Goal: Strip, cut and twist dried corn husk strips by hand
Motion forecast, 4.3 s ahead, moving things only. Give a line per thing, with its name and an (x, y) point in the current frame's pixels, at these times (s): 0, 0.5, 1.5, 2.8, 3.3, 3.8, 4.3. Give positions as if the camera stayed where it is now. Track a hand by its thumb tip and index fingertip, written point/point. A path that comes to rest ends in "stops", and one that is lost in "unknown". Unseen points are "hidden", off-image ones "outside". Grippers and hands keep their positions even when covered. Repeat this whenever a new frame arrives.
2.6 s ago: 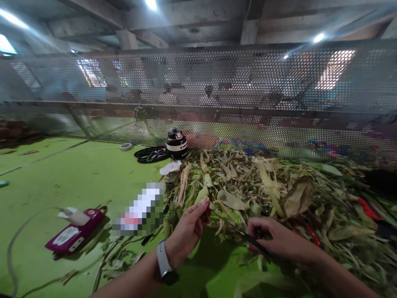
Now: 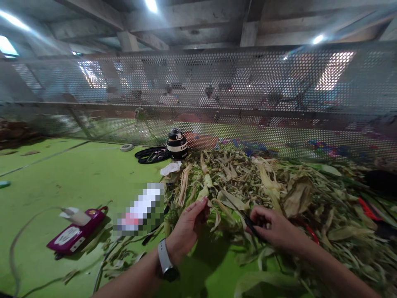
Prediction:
black-handled scissors: (247, 220) (251, 221) hidden hidden (260, 246) stops
pale corn husk strips: (216, 207) (220, 209) (243, 217) (248, 230) (244, 223) (246, 223) (245, 227)
left hand: (207, 201)/(207, 204) (208, 202)/(206, 202) (226, 205)/(228, 193) (252, 250)/(247, 252) (242, 224)/(237, 225) (246, 240)/(244, 227) (245, 236)/(245, 231)
right hand: (246, 231)/(255, 230) (258, 227)/(258, 221) (250, 233)/(250, 233) (255, 227)/(251, 207) (256, 223)/(251, 216) (252, 226)/(249, 222) (257, 223)/(253, 224)

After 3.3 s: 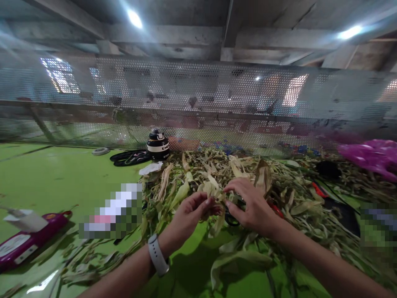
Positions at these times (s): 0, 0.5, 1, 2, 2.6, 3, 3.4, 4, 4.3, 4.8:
pale corn husk strips: (218, 201) (221, 202) (220, 206) (204, 201) (218, 194) (220, 201) (225, 214) (224, 216) (227, 216) (225, 212)
left hand: (216, 200)/(213, 205) (220, 215)/(220, 207) (220, 214)/(221, 212) (201, 190)/(201, 189) (215, 207)/(214, 187) (214, 208)/(214, 192) (218, 215)/(219, 218) (220, 222)/(219, 219) (219, 228)/(221, 226) (215, 218)/(218, 214)
right hand: (229, 201)/(225, 194) (226, 204)/(224, 202) (229, 199)/(227, 201) (279, 159)/(274, 153) (224, 193)/(218, 195) (224, 199)/(227, 202) (228, 203)/(228, 207) (228, 203)/(226, 207) (229, 201)/(228, 205) (231, 199)/(229, 203)

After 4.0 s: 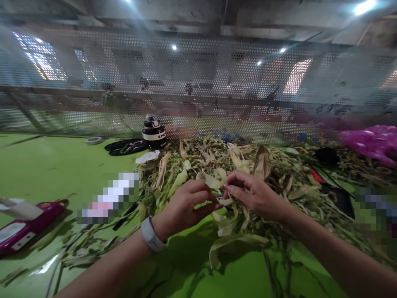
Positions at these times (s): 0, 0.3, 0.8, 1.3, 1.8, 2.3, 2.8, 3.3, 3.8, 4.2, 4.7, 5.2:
pale corn husk strips: (223, 201) (226, 201) (224, 197) (221, 196) (219, 197) (219, 187) (220, 187) (213, 180) (191, 198) (205, 213) (229, 191) (218, 194)
left hand: (218, 207)/(218, 205) (218, 213)/(220, 211) (213, 204)/(217, 200) (211, 200)/(214, 195) (213, 200)/(211, 198) (214, 190)/(212, 196) (225, 200)/(230, 211) (213, 191)/(213, 180) (207, 182)/(204, 189) (220, 200)/(217, 200) (215, 193)/(220, 189) (215, 196)/(216, 206)
right hand: (227, 189)/(225, 193) (228, 187)/(227, 191) (230, 185)/(228, 189) (229, 186)/(227, 189) (227, 190)/(225, 192) (228, 182)/(224, 181) (226, 179)/(228, 182) (225, 181)/(227, 179) (223, 213)/(212, 211) (211, 231)/(195, 219) (252, 175)/(252, 183) (230, 173)/(224, 180)

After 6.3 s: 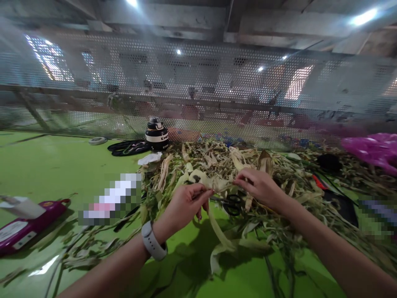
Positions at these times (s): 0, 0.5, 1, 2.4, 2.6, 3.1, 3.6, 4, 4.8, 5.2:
pale corn husk strips: (215, 188) (219, 192) (213, 190) (211, 193) (213, 194) (219, 193) (216, 190) (214, 197) (218, 192) (219, 190)
left hand: (215, 194)/(212, 203) (213, 193)/(212, 200) (210, 185)/(215, 186) (212, 191)/(213, 191) (212, 192)/(215, 190) (218, 197)/(220, 190) (214, 192)/(213, 192) (218, 201)/(216, 204) (218, 199)/(217, 202) (215, 194)/(213, 189)
right hand: (234, 182)/(239, 185) (246, 167)/(251, 172) (220, 202)/(218, 197) (219, 204)/(226, 210) (223, 193)/(229, 205) (224, 191)/(230, 202) (224, 196)/(221, 192) (222, 212)/(215, 210) (219, 192)/(220, 195) (217, 197)/(227, 207)

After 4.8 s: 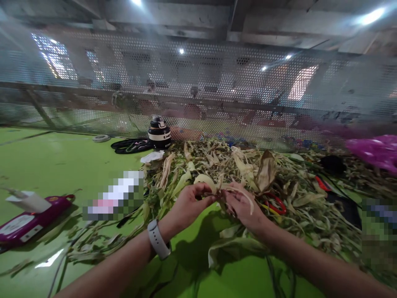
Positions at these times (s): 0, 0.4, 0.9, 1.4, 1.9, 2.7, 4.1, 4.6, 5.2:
pale corn husk strips: (220, 191) (221, 189) (225, 190) (227, 192) (226, 192) (226, 190) (222, 192) (228, 197) (215, 183)
left hand: (220, 198)/(218, 201) (217, 193)/(215, 188) (219, 192)/(220, 195) (224, 199)/(221, 211) (218, 188)/(218, 200) (219, 191)/(216, 200) (216, 195)/(216, 200) (222, 201)/(220, 207) (205, 181)/(202, 185)
right hand: (221, 191)/(222, 194) (219, 195)/(228, 206) (222, 193)/(223, 202) (224, 187)/(223, 188) (226, 186)/(226, 190) (232, 179)/(230, 183) (232, 205)/(223, 202) (234, 180)/(235, 183) (243, 184)/(239, 161)

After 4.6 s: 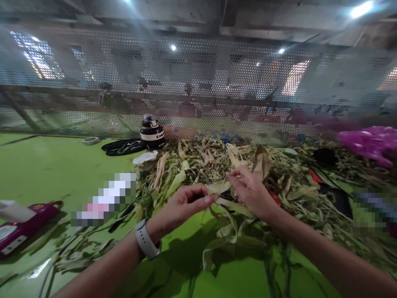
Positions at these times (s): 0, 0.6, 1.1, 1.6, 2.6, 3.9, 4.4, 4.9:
pale corn husk strips: (221, 195) (209, 181) (218, 186) (215, 191) stops
left hand: (215, 199)/(214, 205) (198, 179)/(196, 184) (209, 186)/(205, 194) (212, 191)/(209, 198) (210, 190)/(210, 196) (214, 197)/(214, 194) (210, 195)/(212, 190) (212, 193)/(211, 187)
right hand: (227, 178)/(229, 181) (236, 181)/(232, 157) (232, 171)/(231, 171) (221, 188)/(218, 189) (221, 188)/(223, 193) (222, 190)/(224, 195) (221, 188)/(223, 193) (223, 186)/(224, 192)

